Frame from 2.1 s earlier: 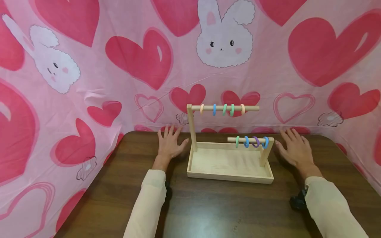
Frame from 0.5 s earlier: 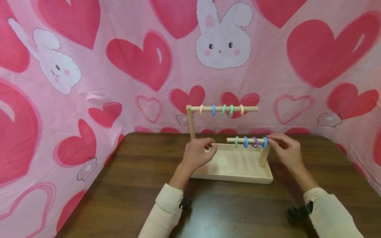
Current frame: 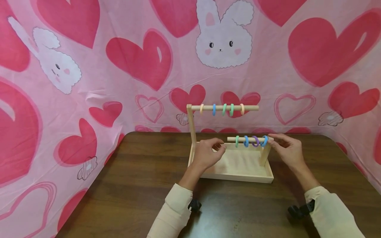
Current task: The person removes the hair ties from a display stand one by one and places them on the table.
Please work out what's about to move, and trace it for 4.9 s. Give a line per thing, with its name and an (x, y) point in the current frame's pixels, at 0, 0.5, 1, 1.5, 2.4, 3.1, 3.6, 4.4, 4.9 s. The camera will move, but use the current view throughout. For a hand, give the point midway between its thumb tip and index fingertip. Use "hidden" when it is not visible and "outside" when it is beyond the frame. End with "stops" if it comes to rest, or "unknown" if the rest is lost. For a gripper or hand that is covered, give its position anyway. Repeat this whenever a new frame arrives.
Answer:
green hair tie: (237, 141) (237, 141) (237, 141) (237, 141) (235, 140) (228, 138) (225, 138) (224, 140) (225, 141)
left hand: (225, 146) (234, 145) (240, 146) (239, 147) (236, 144) (232, 143) (228, 144) stops

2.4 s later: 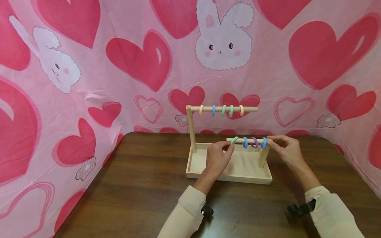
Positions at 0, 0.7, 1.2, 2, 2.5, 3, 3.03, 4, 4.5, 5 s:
green hair tie: (235, 141) (228, 139) (224, 139) (223, 141) (224, 142) (225, 145) (225, 145) (233, 151) (239, 155) (248, 162)
left hand: (235, 145) (231, 145) (227, 145) (227, 146) (227, 147) (228, 149) (228, 149) (235, 155) (241, 160) (249, 168)

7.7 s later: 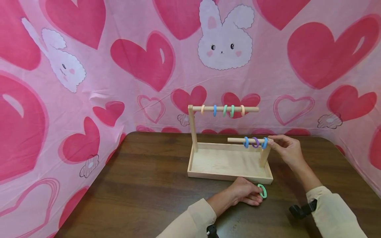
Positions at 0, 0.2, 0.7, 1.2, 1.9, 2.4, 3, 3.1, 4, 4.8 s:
left hand: (266, 196) (265, 196) (261, 194) (256, 186) (246, 165) (241, 156) (244, 151) (244, 151) (252, 148) (251, 147)

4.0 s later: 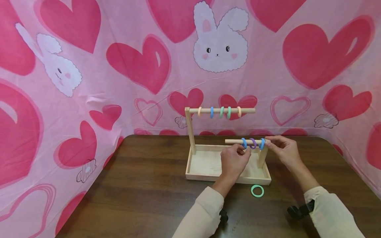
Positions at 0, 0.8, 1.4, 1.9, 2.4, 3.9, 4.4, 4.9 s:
blue hair tie: (244, 143) (244, 143) (242, 142) (241, 141) (239, 142) (224, 141) (221, 142) (222, 145)
left hand: (249, 150) (248, 148) (245, 146) (244, 147) (243, 147) (227, 146) (225, 147) (226, 150)

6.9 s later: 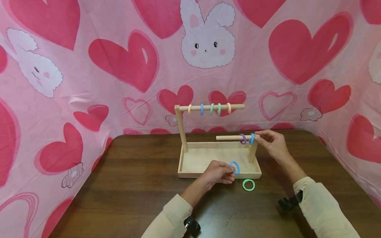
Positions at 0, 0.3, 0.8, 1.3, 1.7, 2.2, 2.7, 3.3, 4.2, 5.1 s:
blue hair tie: (235, 168) (237, 171) (239, 178) (241, 184) (241, 185) (241, 186) (237, 185) stops
left hand: (237, 173) (239, 177) (240, 183) (242, 190) (244, 191) (243, 192) (239, 191) (233, 188) (239, 163) (245, 146)

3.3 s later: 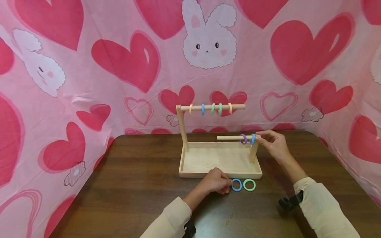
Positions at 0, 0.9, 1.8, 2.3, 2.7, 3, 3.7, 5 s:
purple hair tie: (244, 139) (244, 139) (244, 139) (244, 139) (245, 139) (245, 139) (241, 138) (232, 138)
left hand: (234, 188) (240, 163) (246, 147) (248, 144) (249, 145) (248, 145) (243, 144) (235, 143)

